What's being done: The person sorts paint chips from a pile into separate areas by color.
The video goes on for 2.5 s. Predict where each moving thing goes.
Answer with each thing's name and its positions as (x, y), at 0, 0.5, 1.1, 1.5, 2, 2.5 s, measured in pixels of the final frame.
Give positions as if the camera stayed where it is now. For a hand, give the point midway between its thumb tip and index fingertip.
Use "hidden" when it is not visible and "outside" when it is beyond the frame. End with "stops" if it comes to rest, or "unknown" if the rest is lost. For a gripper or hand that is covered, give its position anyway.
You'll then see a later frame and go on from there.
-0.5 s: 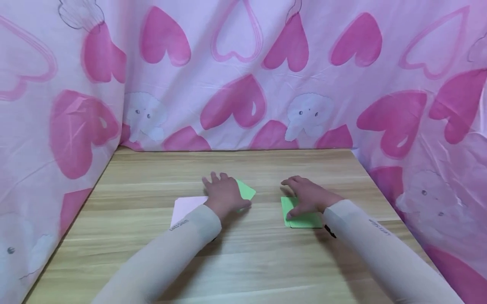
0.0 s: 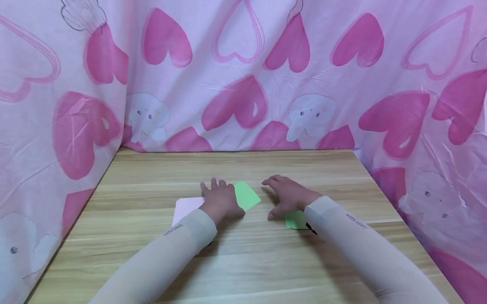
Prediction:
green paint chip card: (244, 195) (249, 201) (248, 201) (247, 201) (265, 195) (292, 202)
left hand: (237, 203) (242, 204) (240, 202) (239, 204) (255, 197) (282, 203)
right hand: (267, 200) (255, 203) (254, 201) (253, 202) (271, 195) (297, 203)

